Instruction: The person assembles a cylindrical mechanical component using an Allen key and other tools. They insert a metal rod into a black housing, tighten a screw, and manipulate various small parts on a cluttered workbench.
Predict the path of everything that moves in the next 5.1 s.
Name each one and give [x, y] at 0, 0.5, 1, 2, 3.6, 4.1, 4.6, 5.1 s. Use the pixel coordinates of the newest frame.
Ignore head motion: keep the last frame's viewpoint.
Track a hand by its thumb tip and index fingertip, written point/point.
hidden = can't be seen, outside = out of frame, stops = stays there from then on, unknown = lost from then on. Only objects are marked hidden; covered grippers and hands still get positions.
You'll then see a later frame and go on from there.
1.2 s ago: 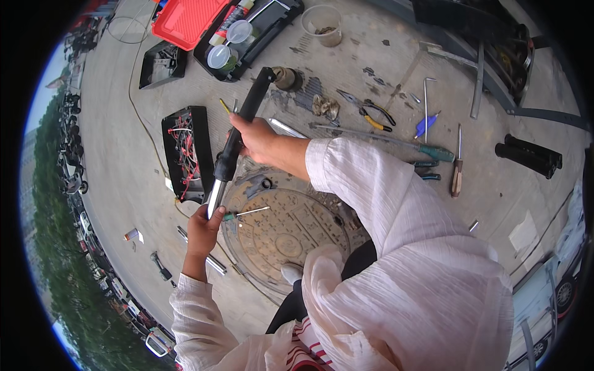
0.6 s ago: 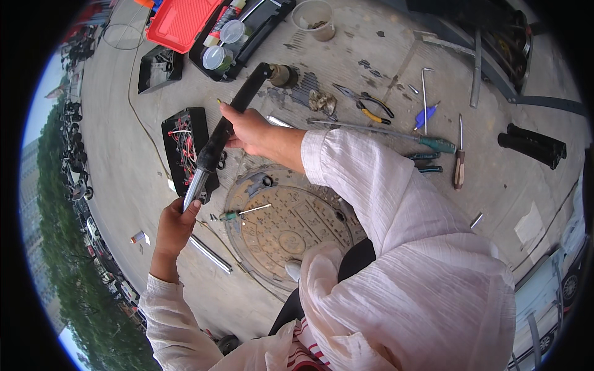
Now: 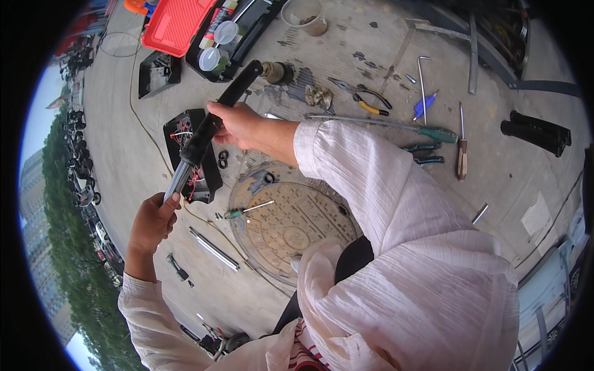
black fork shock absorber with chrome tube: [206, 130] [201, 126] [197, 123] [193, 121] stops
left hand: [177, 192]/[175, 211] [167, 185]/[163, 208] [160, 178]/[155, 204] unknown
right hand: [208, 105]/[209, 113] [207, 100]/[207, 112] [206, 94]/[205, 107] [206, 90]/[204, 103] stops

